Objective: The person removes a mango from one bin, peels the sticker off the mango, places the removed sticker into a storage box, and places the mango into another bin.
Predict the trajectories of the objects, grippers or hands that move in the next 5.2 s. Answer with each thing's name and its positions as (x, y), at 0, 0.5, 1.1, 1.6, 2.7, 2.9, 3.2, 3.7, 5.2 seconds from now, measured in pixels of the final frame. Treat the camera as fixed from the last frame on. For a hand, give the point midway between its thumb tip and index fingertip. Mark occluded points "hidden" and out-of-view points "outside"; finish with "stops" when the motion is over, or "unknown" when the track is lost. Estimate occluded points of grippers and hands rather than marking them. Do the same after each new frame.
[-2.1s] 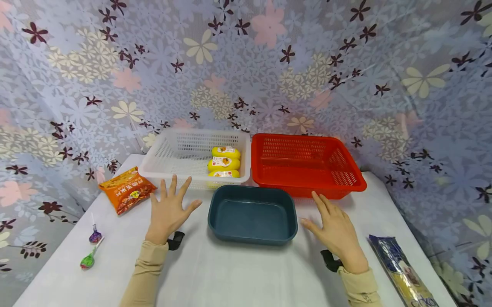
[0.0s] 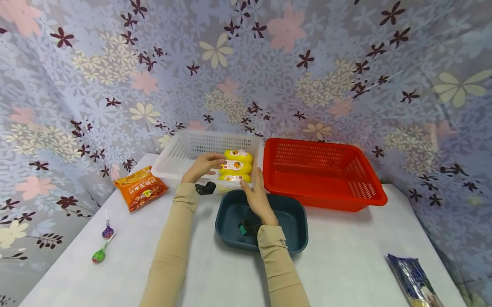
yellow mango: (234, 180) (234, 180) (236, 179) (238, 175) (237, 183) (241, 198) (244, 222) (259, 247) (259, 275)
white fruit sticker: (234, 178) (234, 178) (236, 178) (238, 173) (235, 179) (239, 195) (242, 221) (256, 247) (259, 275)
left hand: (231, 159) (235, 168) (239, 174) (242, 171) (238, 179) (242, 193) (246, 219) (259, 244) (260, 265)

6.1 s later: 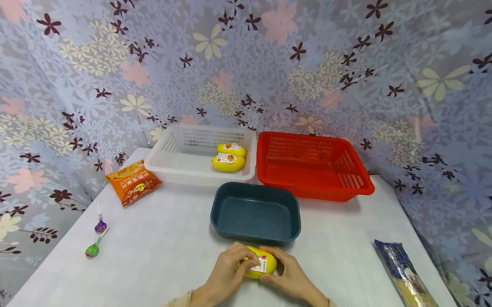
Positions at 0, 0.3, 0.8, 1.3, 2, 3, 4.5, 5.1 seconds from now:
yellow mango: (256, 263) (252, 262) (252, 263) (251, 262) (250, 261) (250, 261) (315, 193) (291, 166)
white fruit sticker: (258, 264) (255, 263) (258, 243) (236, 205) hidden hidden (234, 202) (234, 202)
left hand: (262, 257) (250, 248) (252, 242) (242, 196) (247, 201) (258, 198) (280, 177) (277, 178)
right hand: (266, 260) (265, 258) (264, 260) (263, 259) (263, 259) (263, 259) (330, 195) (304, 167)

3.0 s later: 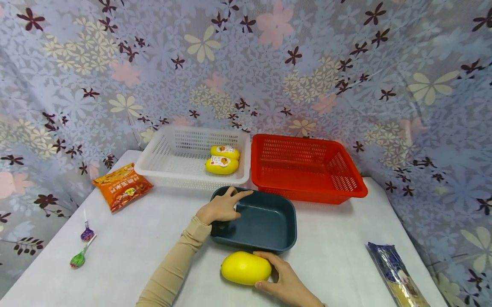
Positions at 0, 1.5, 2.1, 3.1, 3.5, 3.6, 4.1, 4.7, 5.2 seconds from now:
yellow mango: (246, 269) (313, 198) (288, 170) (277, 181) stops
left hand: (253, 202) (275, 181) (272, 181) (268, 181) (264, 184) (260, 184) (227, 174) (209, 153) (212, 139)
right hand: (259, 264) (326, 199) (299, 170) (287, 166) (279, 166) (276, 168) (253, 181) (244, 179) (245, 166)

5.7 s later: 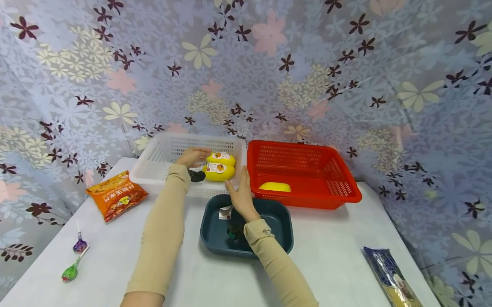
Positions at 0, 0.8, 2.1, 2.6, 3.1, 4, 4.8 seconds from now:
yellow mango: (218, 171) (220, 170) (223, 179) (238, 239) (247, 284) (245, 281) (244, 279)
white fruit sticker: (217, 168) (220, 164) (222, 175) (234, 237) (245, 283) stops
left hand: (218, 152) (226, 165) (227, 177) (240, 237) (251, 281) (247, 278) (238, 265)
right hand: (242, 173) (241, 173) (242, 174) (241, 174) (249, 189) (259, 266) (252, 276)

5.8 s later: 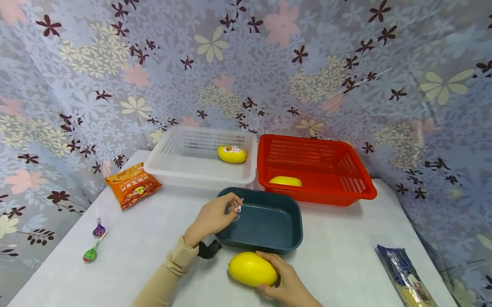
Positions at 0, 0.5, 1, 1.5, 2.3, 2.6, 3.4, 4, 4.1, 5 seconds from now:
yellow mango: (253, 269) (252, 268) (253, 268) (253, 268) (254, 271) (271, 271) (323, 173) (292, 155) (291, 157) (288, 171)
white fruit sticker: (237, 207) (230, 224) (231, 214) stops
left hand: (245, 207) (247, 206) (249, 209) (260, 207) (263, 187) (273, 180) (280, 177) (274, 177) (274, 177) (276, 182)
right hand: (260, 266) (260, 265) (260, 265) (260, 265) (262, 267) (280, 264) (331, 173) (300, 154) (299, 155) (294, 162)

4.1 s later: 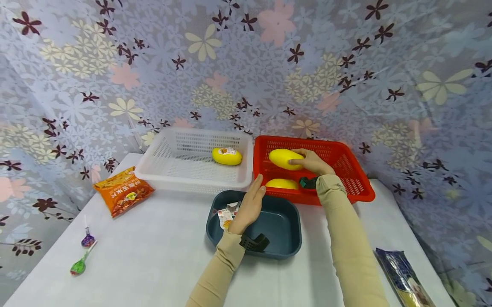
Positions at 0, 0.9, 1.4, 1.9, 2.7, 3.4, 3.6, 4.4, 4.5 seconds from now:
yellow mango: (288, 159) (284, 173) stops
left hand: (270, 180) (272, 185) (271, 191) (259, 198) (218, 184) (218, 144) (219, 148) (228, 149) (230, 151)
right hand: (295, 156) (290, 164) (290, 160) (265, 175) (247, 171) (250, 169) (251, 170) (246, 172) (245, 173)

